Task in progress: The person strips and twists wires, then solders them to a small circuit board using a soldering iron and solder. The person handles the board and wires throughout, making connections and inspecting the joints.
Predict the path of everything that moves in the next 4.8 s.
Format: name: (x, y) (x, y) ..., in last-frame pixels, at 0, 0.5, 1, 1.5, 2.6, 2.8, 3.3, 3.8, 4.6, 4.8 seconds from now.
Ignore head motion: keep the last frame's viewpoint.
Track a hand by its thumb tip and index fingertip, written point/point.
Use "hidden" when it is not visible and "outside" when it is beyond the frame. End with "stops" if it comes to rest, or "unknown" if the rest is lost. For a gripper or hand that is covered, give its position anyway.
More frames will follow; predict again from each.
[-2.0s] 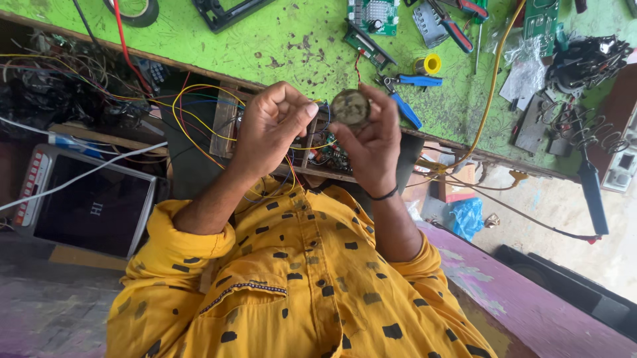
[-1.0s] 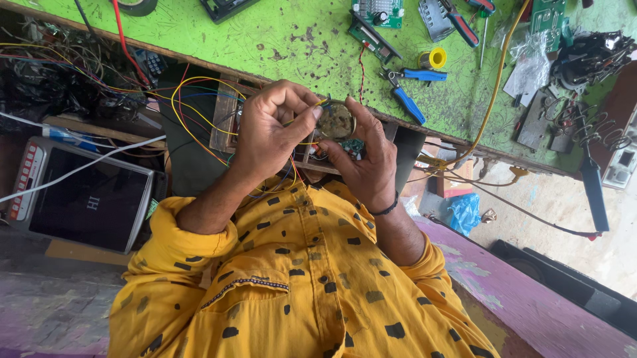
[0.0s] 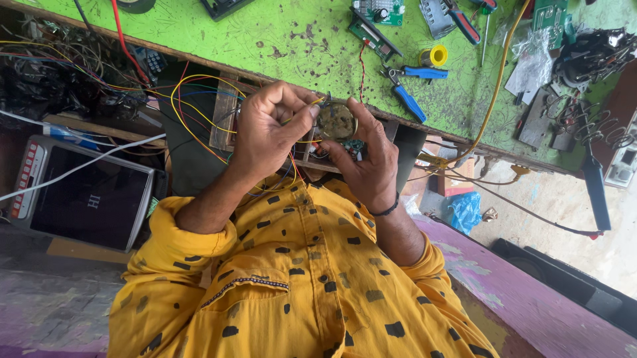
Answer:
round metal flux tin: (337, 121) (336, 121) (337, 123) (346, 115) (347, 117) (347, 119) (344, 120) (467, 80) (463, 69) (463, 69)
bunch of thin yellow and coloured wires: (304, 109) (303, 110) (304, 111) (312, 113) (314, 115) (315, 116) (313, 117) (318, 123) (325, 134) (305, 126)
left hand: (313, 111)/(306, 118) (315, 112)/(304, 118) (315, 112)/(305, 118) (318, 117)/(312, 122) (321, 119)/(313, 130) (322, 120)/(312, 132) (322, 120)/(316, 127) (329, 128)/(322, 129) (338, 139)/(326, 135) (318, 130)/(308, 131)
right hand: (323, 146)/(354, 102) (322, 147)/(352, 104) (320, 148)/(354, 105) (334, 137)/(364, 97) (337, 138)/(363, 103) (336, 140)/(361, 104) (337, 140)/(358, 106) (451, 85)/(490, 72) (350, 132)/(347, 129) (376, 91)/(380, 91)

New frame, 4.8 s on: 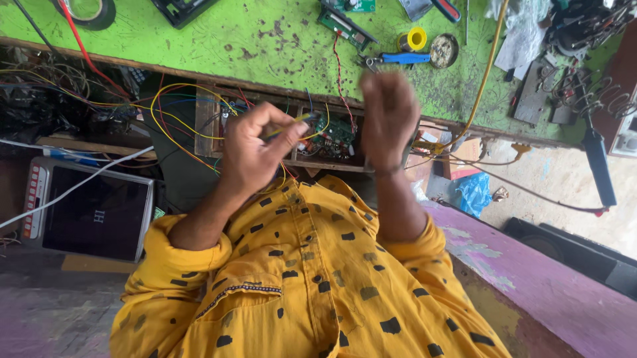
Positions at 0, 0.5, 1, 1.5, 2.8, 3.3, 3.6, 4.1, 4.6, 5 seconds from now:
bunch of thin yellow and coloured wires: (289, 125) (278, 118) (272, 126) (241, 81) (285, 169) (286, 169) (281, 165) (279, 163) (279, 161) (282, 158)
black panel module with green circuit board: (346, 27) (318, 45) (295, 102) (273, 70) (294, 108) stops
blue-handled wire cutters: (390, 61) (390, 61) (390, 61) (386, 75) (325, 148) (325, 149) (325, 149) (326, 149) stops
left hand: (302, 128)/(293, 130) (292, 118)/(281, 120) (281, 132)/(274, 132) (251, 84)/(245, 91) (299, 163)/(279, 163) (299, 165)/(279, 164) (292, 161)/(275, 161) (292, 159)/(275, 158) (290, 157)/(279, 153) (295, 155)/(276, 156)
right hand: (359, 82)/(363, 82) (345, 51)/(349, 4) (326, 111)/(335, 49) (375, 81)/(397, 43) (313, 148)/(327, 112) (313, 151)/(326, 113) stops

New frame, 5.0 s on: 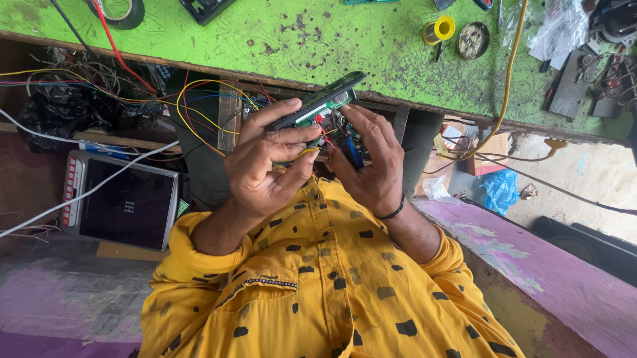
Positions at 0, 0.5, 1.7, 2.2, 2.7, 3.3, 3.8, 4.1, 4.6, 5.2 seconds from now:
bunch of thin yellow and coloured wires: (303, 153) (305, 157) (300, 157) (290, 154) (297, 161) (284, 126) (293, 133) (294, 132) stops
black panel module with green circuit board: (317, 103) (320, 109) (316, 116) (317, 113) (317, 117) (318, 96) (316, 97) (315, 97) (317, 98) (319, 102)
left hand: (316, 150)/(296, 152) (318, 153)/(298, 155) (313, 156)/(294, 154) (308, 150)/(288, 152) (312, 160)/(292, 160) (292, 131)/(283, 137) (300, 138)/(289, 140) (301, 137)/(294, 137) stops
right hand: (331, 150)/(346, 109) (328, 156)/(341, 115) (330, 160)/(336, 126) (335, 156)/(348, 121) (330, 159)/(337, 124) (336, 147)/(349, 109) (337, 148)/(344, 109) (334, 149)/(344, 111) (339, 147)/(346, 113) (334, 152)/(341, 116)

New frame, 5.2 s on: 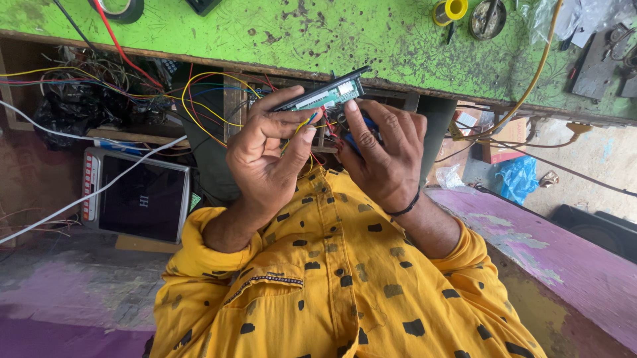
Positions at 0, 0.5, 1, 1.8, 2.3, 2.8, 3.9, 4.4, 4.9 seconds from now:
bunch of thin yellow and coloured wires: (304, 123) (302, 122) (302, 144) (300, 146) (314, 161) (320, 171) (310, 178) (306, 165) (308, 178)
black panel module with green circuit board: (323, 92) (321, 91) (323, 95) (326, 105) (327, 108) (334, 116) (326, 129) (322, 122) (323, 131)
blue-handled wire cutters: (353, 134) (350, 141) (350, 146) (346, 149) (345, 153) (344, 162) (338, 179) (333, 166) (332, 173)
left hand: (307, 129)/(299, 131) (307, 128)/(298, 129) (315, 138)/(301, 138) (314, 142)/(296, 145) (326, 156)/(304, 156) (327, 160)/(313, 162) (310, 169)/(297, 169) (311, 162)/(292, 162) (314, 171)/(298, 170)
right hand: (342, 143)/(347, 105) (337, 146)/(344, 104) (330, 157)/(338, 109) (332, 166)/(331, 126) (333, 168)/(333, 128) (346, 175)/(330, 144) (340, 175)/(315, 160) (332, 179)/(317, 152) (334, 181)/(318, 166)

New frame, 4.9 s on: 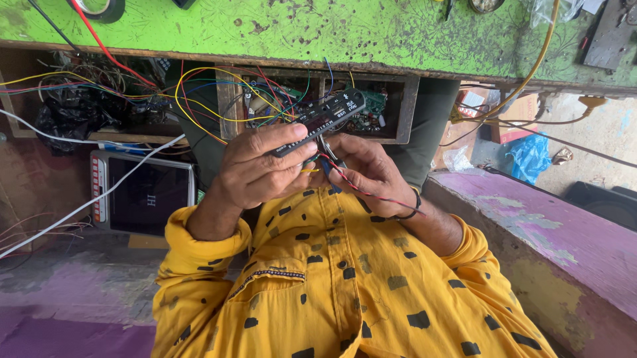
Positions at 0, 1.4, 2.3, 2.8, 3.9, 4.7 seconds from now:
bunch of thin yellow and coloured wires: (307, 171) (276, 112) (292, 97) (290, 100) (302, 151) (296, 134)
black panel module with green circuit board: (320, 121) (310, 83) (349, 91) (348, 88) (342, 104) (341, 104)
blue-handled wire cutters: (331, 164) (372, 112) (388, 93) (386, 92) (386, 114) (385, 116)
left hand: (313, 163)/(296, 163) (284, 115)/(274, 125) (293, 102)/(293, 107) (292, 107)/(290, 112) (319, 149)/(301, 150) (307, 135)/(293, 135)
right hand: (334, 172)/(317, 157) (377, 115)/(363, 94) (361, 83)/(365, 63) (358, 93)/(359, 69) (358, 113)/(362, 78) (353, 122)/(362, 82)

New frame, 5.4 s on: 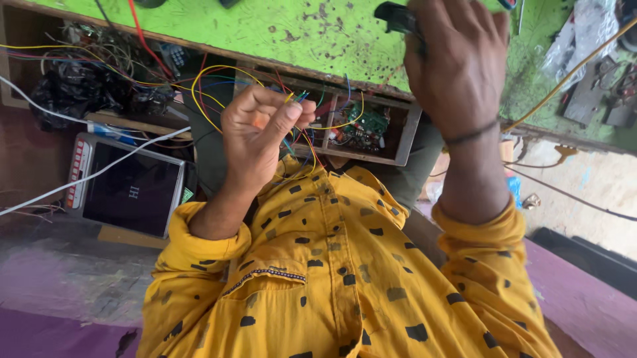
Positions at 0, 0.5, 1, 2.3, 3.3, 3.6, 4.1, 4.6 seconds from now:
bunch of thin yellow and coloured wires: (288, 100) (295, 94) (299, 95) (320, 52) (324, 90) (325, 90) (304, 75) (317, 76)
black panel module with green circuit board: (400, 20) (381, 5) (381, 5) (341, 47) (342, 71) (340, 70) (327, 70) (334, 69)
left hand: (295, 109)/(291, 109) (299, 102)/(300, 92) (303, 100)/(301, 102) (329, 56)/(317, 63) (336, 91)/(326, 88) (335, 91)/(326, 89) (308, 79)/(304, 75) (320, 79)/(312, 79)

